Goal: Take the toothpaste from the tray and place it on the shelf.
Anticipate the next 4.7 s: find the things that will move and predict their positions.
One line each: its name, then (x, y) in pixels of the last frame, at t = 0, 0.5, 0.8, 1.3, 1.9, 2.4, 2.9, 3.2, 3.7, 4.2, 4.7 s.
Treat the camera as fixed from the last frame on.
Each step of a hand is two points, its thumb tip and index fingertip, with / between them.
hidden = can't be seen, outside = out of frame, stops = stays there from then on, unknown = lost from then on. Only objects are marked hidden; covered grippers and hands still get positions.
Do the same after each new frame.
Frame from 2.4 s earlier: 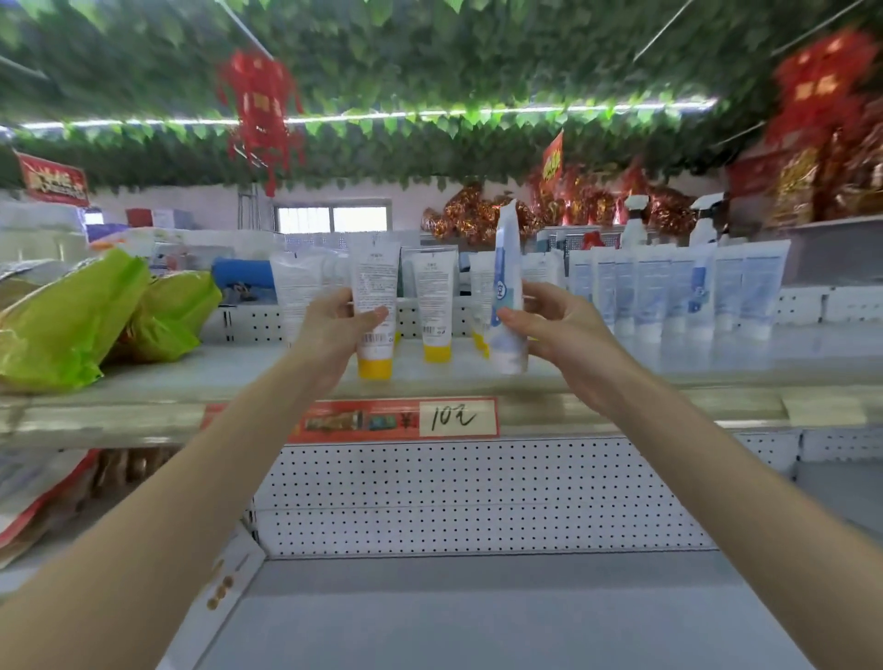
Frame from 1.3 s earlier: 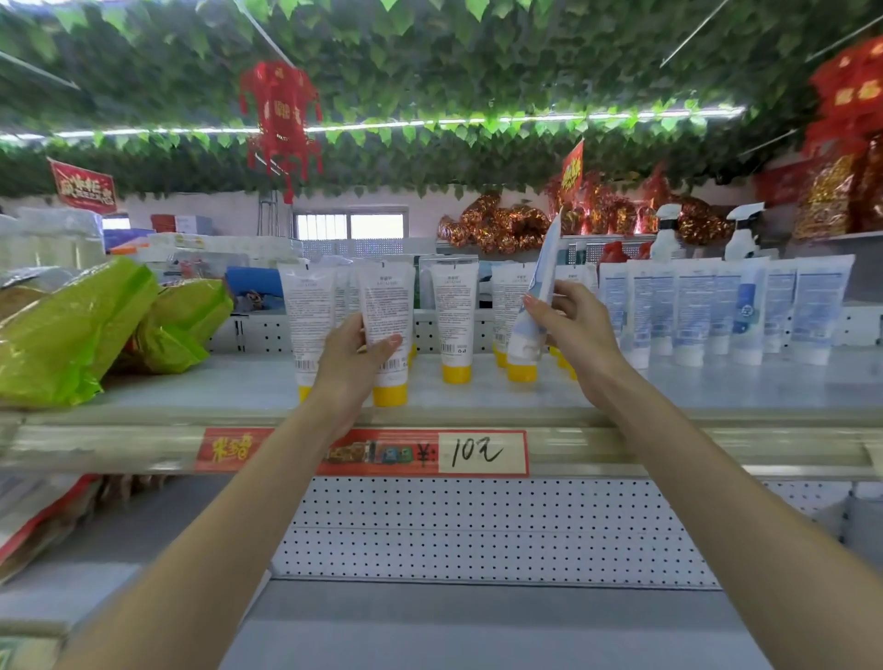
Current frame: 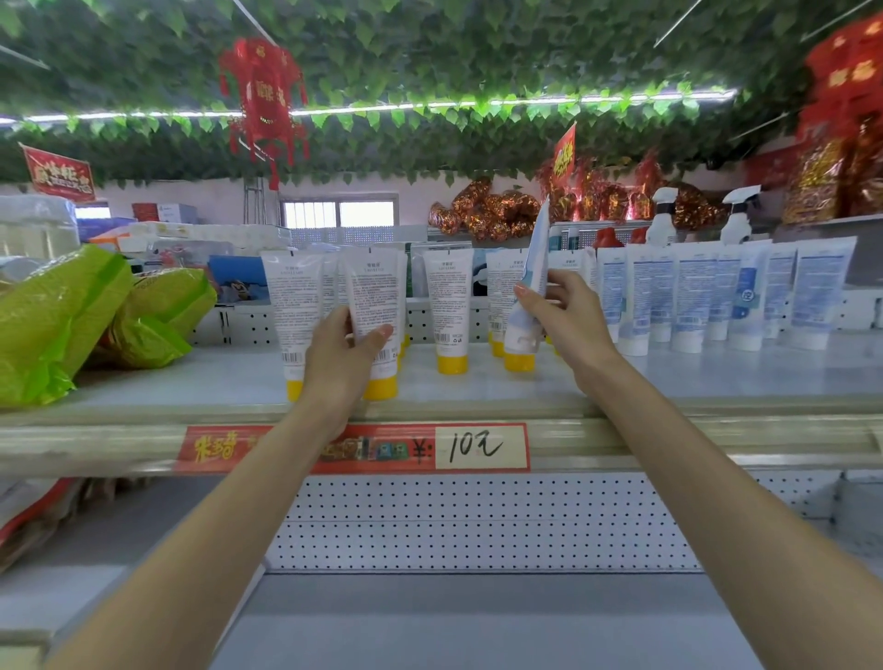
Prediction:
blue and white toothpaste tube: (533, 273) (575, 263) (677, 301) (665, 306) stops
left hand: (384, 324)/(378, 304) (415, 297)/(363, 251) (580, 348)/(550, 326) (596, 378)/(537, 413) (599, 372)/(535, 413) (624, 349)/(577, 366) (720, 633)/(615, 526) outside outside outside outside
right hand: (518, 281)/(533, 271) (555, 274)/(581, 259) (649, 310)/(689, 284) (644, 327)/(668, 298) (651, 328)/(673, 322) (656, 377)/(662, 324) outside/(681, 526) outside outside outside outside

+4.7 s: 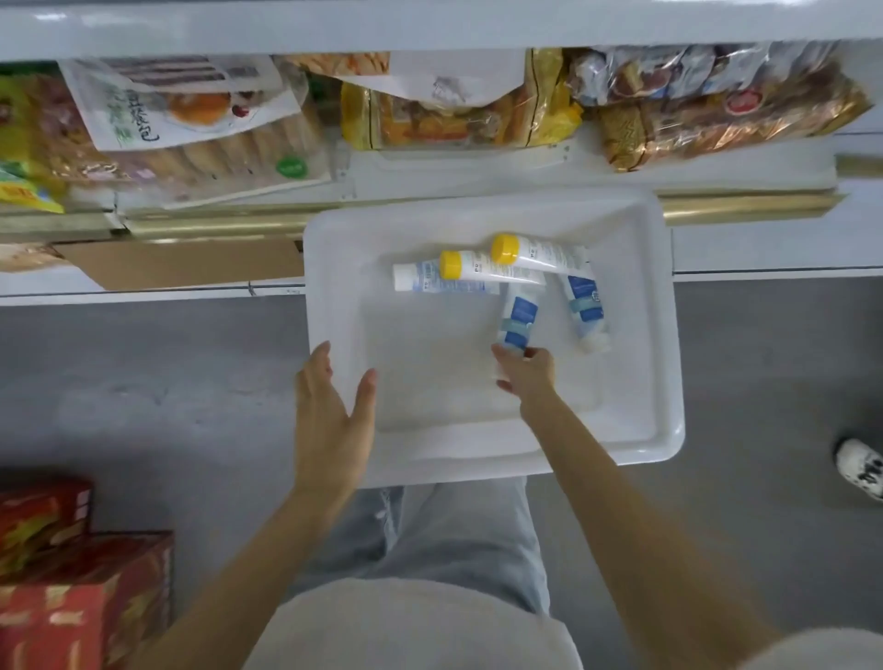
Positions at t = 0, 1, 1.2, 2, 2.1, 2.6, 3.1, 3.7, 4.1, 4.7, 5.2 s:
blue and white toothpaste tube: (519, 321) (361, 374) (365, 377) (415, 384) (420, 379) (572, 208) hidden hidden hidden hidden hidden
blue and white toothpaste tube: (585, 303) (584, 299) (580, 299) (517, 363) (516, 362) hidden hidden hidden hidden hidden hidden
left hand: (368, 369)/(327, 340) (361, 333)/(376, 338) (355, 332)/(377, 342) (426, 351)/(437, 353) (425, 343)/(449, 345) unknown
right hand: (492, 347)/(511, 354) (567, 327)/(596, 318) (566, 319)/(601, 316) (518, 385)/(498, 388) (523, 386)/(495, 387) unknown

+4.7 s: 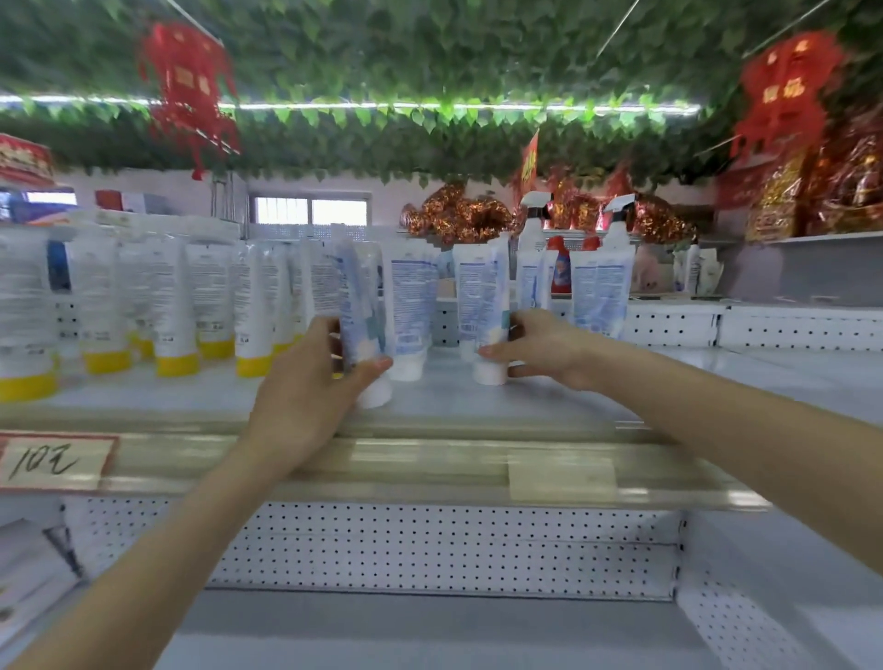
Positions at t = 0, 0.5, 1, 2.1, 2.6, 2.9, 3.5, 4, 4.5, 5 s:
blue and white toothpaste tube: (359, 321) (372, 323) (425, 320) (562, 315) (557, 310) (558, 310) (558, 319) (558, 319) (558, 319) hidden
left hand: (387, 349)/(361, 322) (385, 365)/(378, 350) (433, 383)/(434, 358) (414, 349)/(401, 343) (407, 352)/(401, 344) (408, 349)/(397, 350) (355, 336)/(343, 332) (301, 454)/(283, 413) unknown
right hand: (479, 352)/(478, 336) (472, 350)/(465, 339) (449, 323)/(451, 304) (551, 327)/(549, 309) (552, 325)/(541, 308) (552, 326)/(542, 322) (563, 357)/(588, 335) (525, 513)/(548, 385) unknown

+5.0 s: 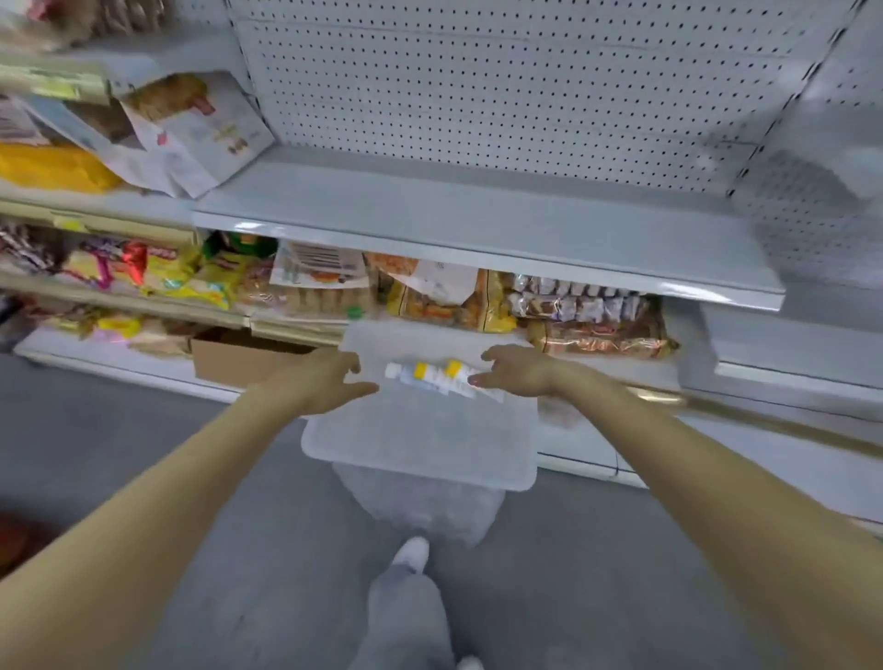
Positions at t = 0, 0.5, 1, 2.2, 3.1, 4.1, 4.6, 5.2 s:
white tube with yellow cap: (472, 377) (472, 377) (472, 377) (452, 394) (344, 358) (336, 358) (340, 270) outside
white tube with yellow cap: (441, 378) (441, 378) (441, 378) (441, 378) (441, 378) (420, 403) (419, 279) outside
left hand: (375, 384)/(355, 369) (322, 407)/(293, 394) (341, 390)/(326, 409) (335, 387)/(315, 400) (354, 360)/(361, 367) (342, 358)/(347, 364) (341, 276)/(358, 271) outside
right hand: (466, 376)/(484, 352) (443, 392)/(463, 398) (446, 388)/(462, 394) (438, 400)/(449, 392) (363, 381)/(361, 385) (420, 383)/(439, 382) (437, 278)/(429, 281) outside

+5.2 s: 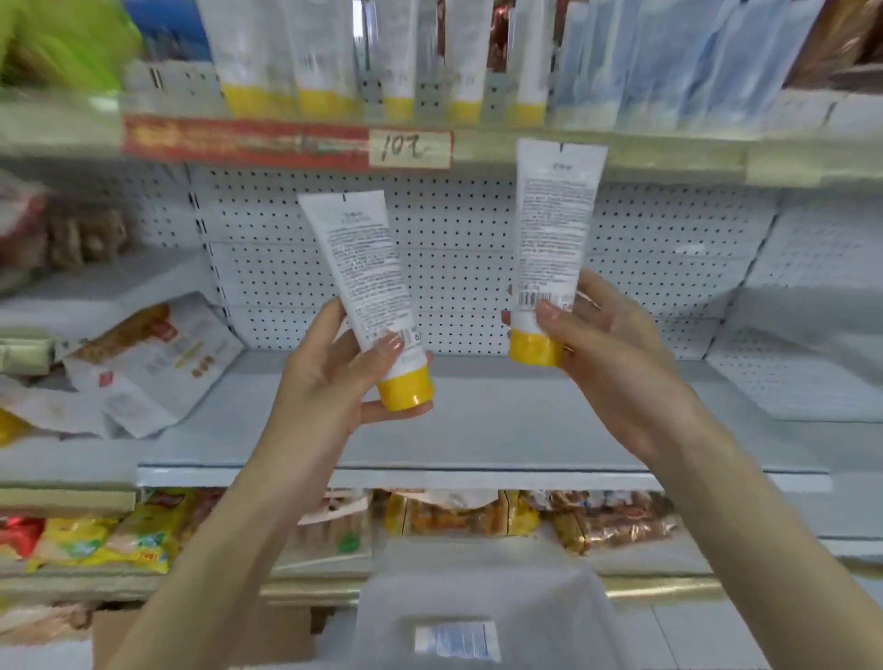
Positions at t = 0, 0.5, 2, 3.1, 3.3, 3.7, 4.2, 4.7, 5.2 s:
white tube with yellow cap: (371, 297) (352, 2) outside (402, 32) (402, 32) (402, 32) (402, 32) (400, 30) (402, 41)
white tube with yellow cap: (552, 251) outside (460, 25) (493, 32) (493, 34) (490, 33) stops
left hand: (396, 341)/(393, 286) (374, 25)/(371, 1) (357, 25)/outside (405, 114)/(388, 136) (408, 114)/(389, 136) (411, 111)/(389, 135) (410, 112)/(388, 136) (406, 60)/(380, 74) (415, 66)/(392, 98)
right hand: (534, 306)/(526, 271) (490, 40)/(502, 11) outside (475, 30)/(492, 24) (476, 37)/(486, 32) (478, 44)/(481, 35) (471, 46)/(477, 31) (472, 51)/(472, 51) (475, 56)/(473, 52)

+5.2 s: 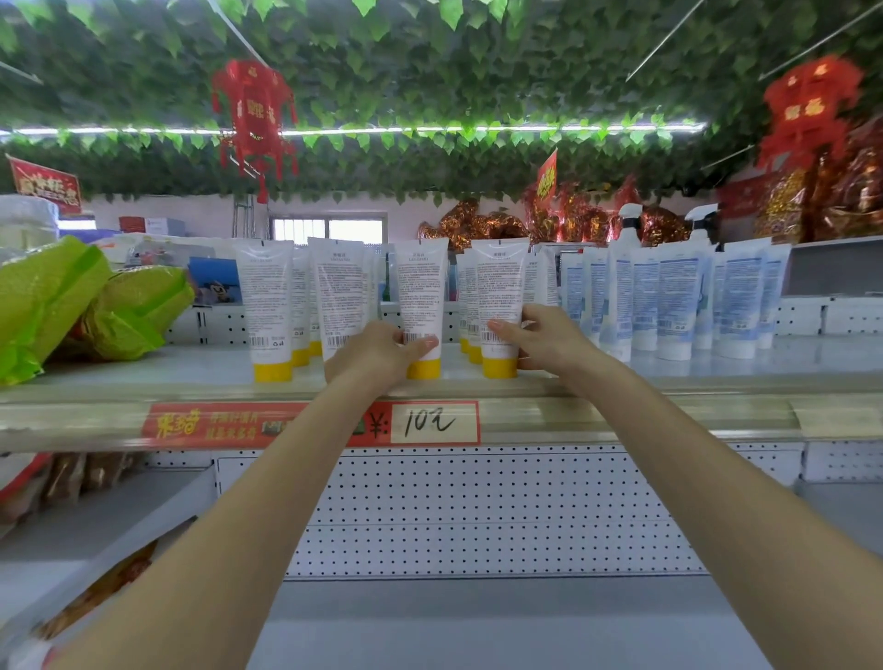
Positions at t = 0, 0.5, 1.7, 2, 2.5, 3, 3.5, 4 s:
left hand: (434, 332)/(412, 352) (432, 335)/(411, 357) (427, 328)/(396, 319) (440, 394)/(419, 352) outside outside outside outside
right hand: (490, 319)/(486, 312) (504, 300)/(508, 300) (523, 276)/(539, 266) (493, 413)/(494, 364) outside outside outside outside

